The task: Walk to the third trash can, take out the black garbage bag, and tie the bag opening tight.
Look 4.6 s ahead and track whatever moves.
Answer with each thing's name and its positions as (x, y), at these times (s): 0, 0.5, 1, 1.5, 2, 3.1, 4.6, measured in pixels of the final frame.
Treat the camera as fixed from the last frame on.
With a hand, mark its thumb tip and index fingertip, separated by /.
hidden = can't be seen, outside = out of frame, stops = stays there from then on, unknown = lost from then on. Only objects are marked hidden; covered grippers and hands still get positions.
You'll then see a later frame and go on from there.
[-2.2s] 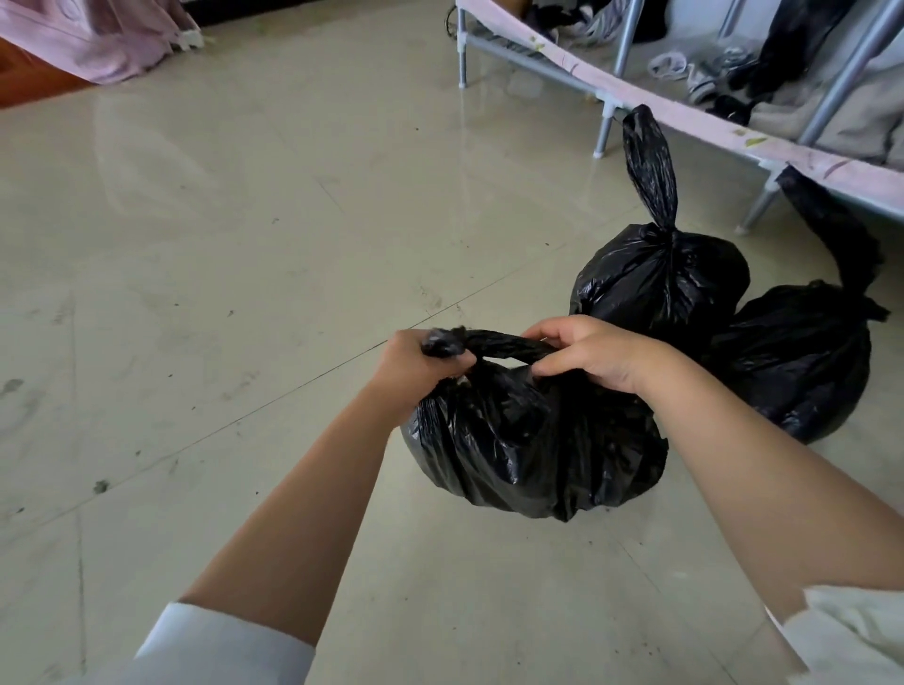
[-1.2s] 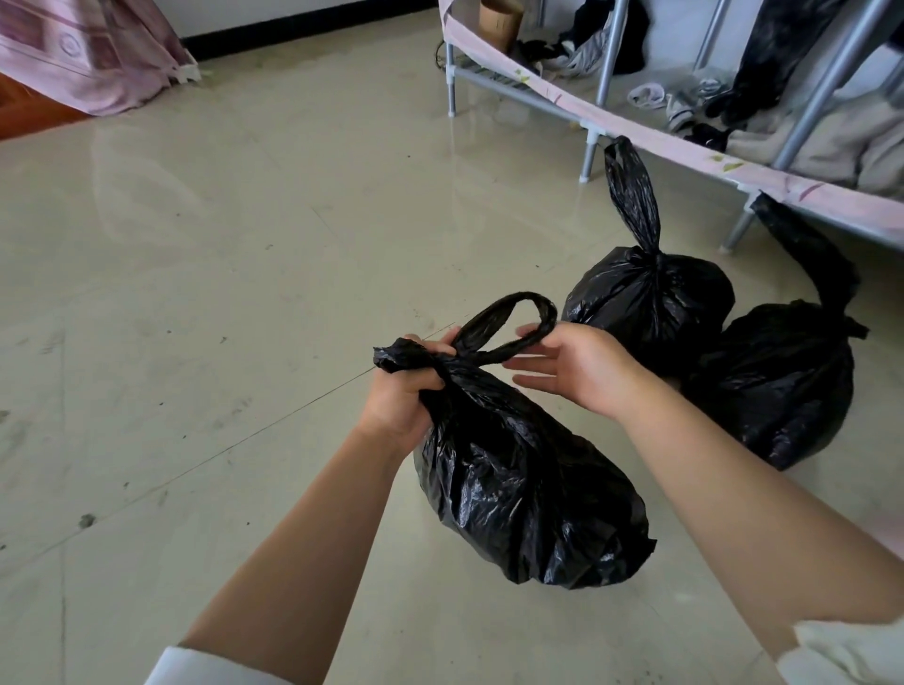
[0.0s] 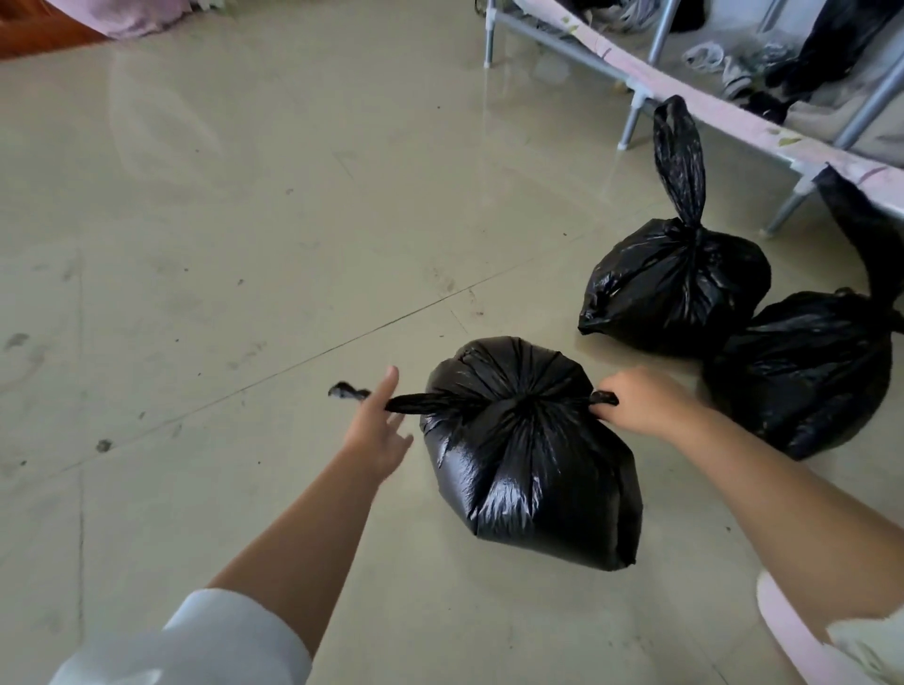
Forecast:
black garbage bag: (530, 459) (530, 459) (493, 502) (502, 501) (550, 520) (559, 524) (528, 522)
left hand: (406, 370)/(408, 376) (471, 340)/(488, 349) (535, 437)/(490, 398) (524, 386)/(501, 422) (499, 381)/(509, 401) (490, 428)/(492, 425) (441, 341)/(447, 381)
right hand: (586, 400)/(602, 405) (576, 386)/(581, 386) (611, 360)/(609, 368) (620, 359)/(599, 316) (574, 376)/(576, 383) (553, 423)/(532, 422) (538, 387)/(523, 392)

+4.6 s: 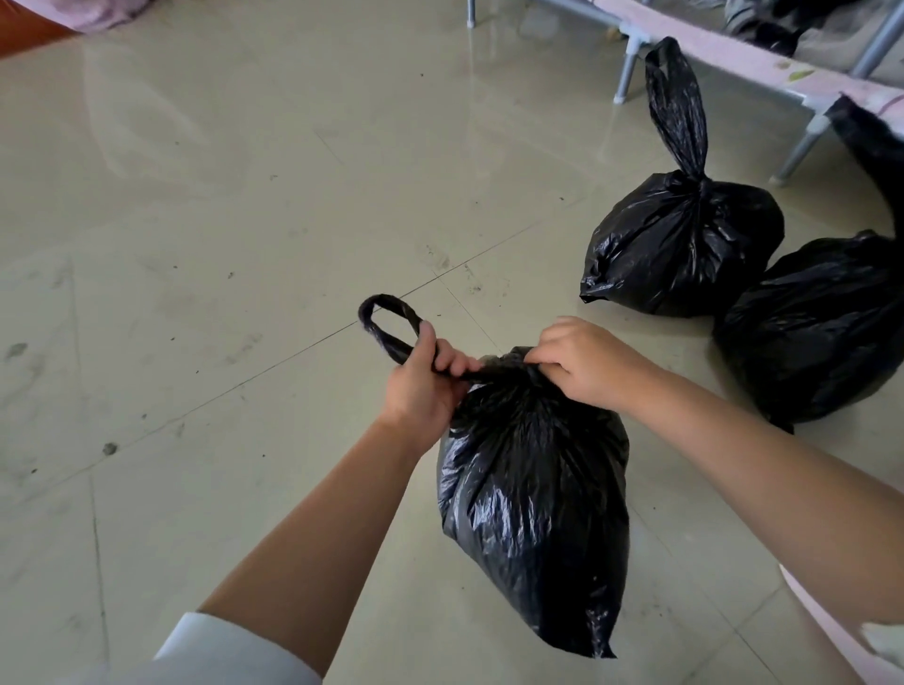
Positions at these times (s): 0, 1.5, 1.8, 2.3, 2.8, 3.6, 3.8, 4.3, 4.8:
black garbage bag: (534, 501) (576, 328) (593, 315) (577, 314) (586, 186) hidden hidden outside outside
black garbage bag: (682, 244) (682, 244) (682, 244) (653, 243) (640, 150) hidden outside outside outside
black garbage bag: (816, 328) (816, 328) (818, 310) (744, 317) (753, 220) hidden hidden outside outside
left hand: (432, 320)/(440, 362) (657, 107)/(652, 125) (642, 130)/(638, 142) (583, 169)/(583, 179) (541, 38)/(559, 61) unknown
right hand: (538, 360)/(522, 367) (840, 161)/outside (789, 110)/(794, 134) (661, 122)/(663, 127) outside unknown

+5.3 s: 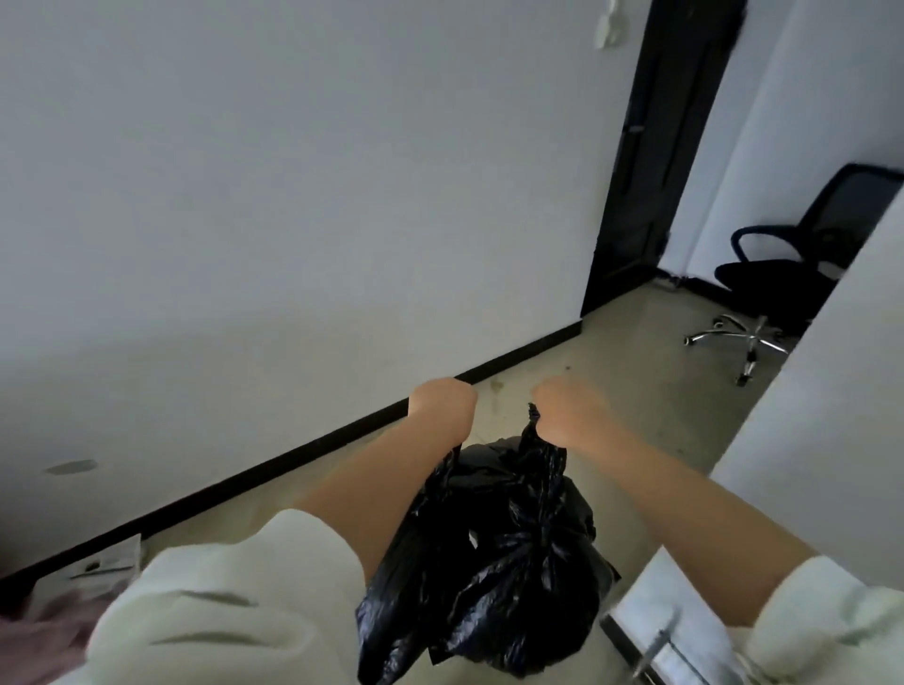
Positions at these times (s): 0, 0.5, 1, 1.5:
black garbage bag: (403, 579) (517, 318) (575, 271) (580, 278)
black garbage bag: (494, 473) (565, 296) (601, 254) (587, 278)
black garbage bag: (525, 590) (576, 334) (612, 275) (602, 294)
left hand: (439, 409)/(450, 419) (538, 262)/(539, 266) (573, 246)/(573, 251) (573, 271)/(574, 276)
right hand: (552, 410)/(555, 422) (599, 264)/(599, 268) (618, 241)/(620, 234) (609, 267)/(608, 270)

